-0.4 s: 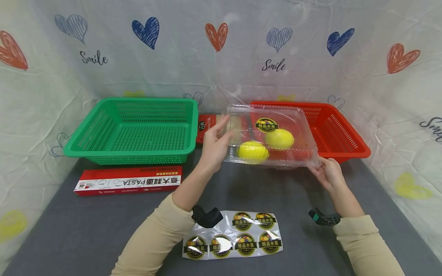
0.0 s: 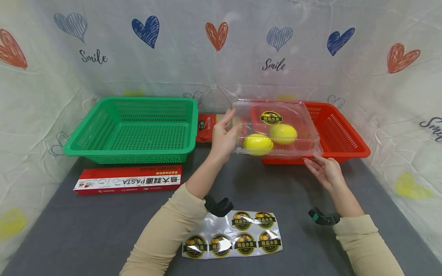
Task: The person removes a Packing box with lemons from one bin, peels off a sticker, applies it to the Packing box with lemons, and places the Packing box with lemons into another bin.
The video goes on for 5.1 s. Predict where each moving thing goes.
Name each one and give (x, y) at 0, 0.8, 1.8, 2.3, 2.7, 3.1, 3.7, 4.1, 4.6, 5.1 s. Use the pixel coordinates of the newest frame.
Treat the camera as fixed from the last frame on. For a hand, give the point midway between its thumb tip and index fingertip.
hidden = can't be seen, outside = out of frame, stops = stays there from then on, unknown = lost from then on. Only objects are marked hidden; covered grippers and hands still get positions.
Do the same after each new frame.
clear plastic box with lemons: (275, 130) (298, 121) (297, 127) (295, 130) (292, 132) (292, 133) (292, 132) (293, 133) (294, 135) hidden
left hand: (237, 115) (261, 107) (268, 116) (269, 119) (273, 121) (276, 123) (280, 130) (279, 134) (278, 137) unknown

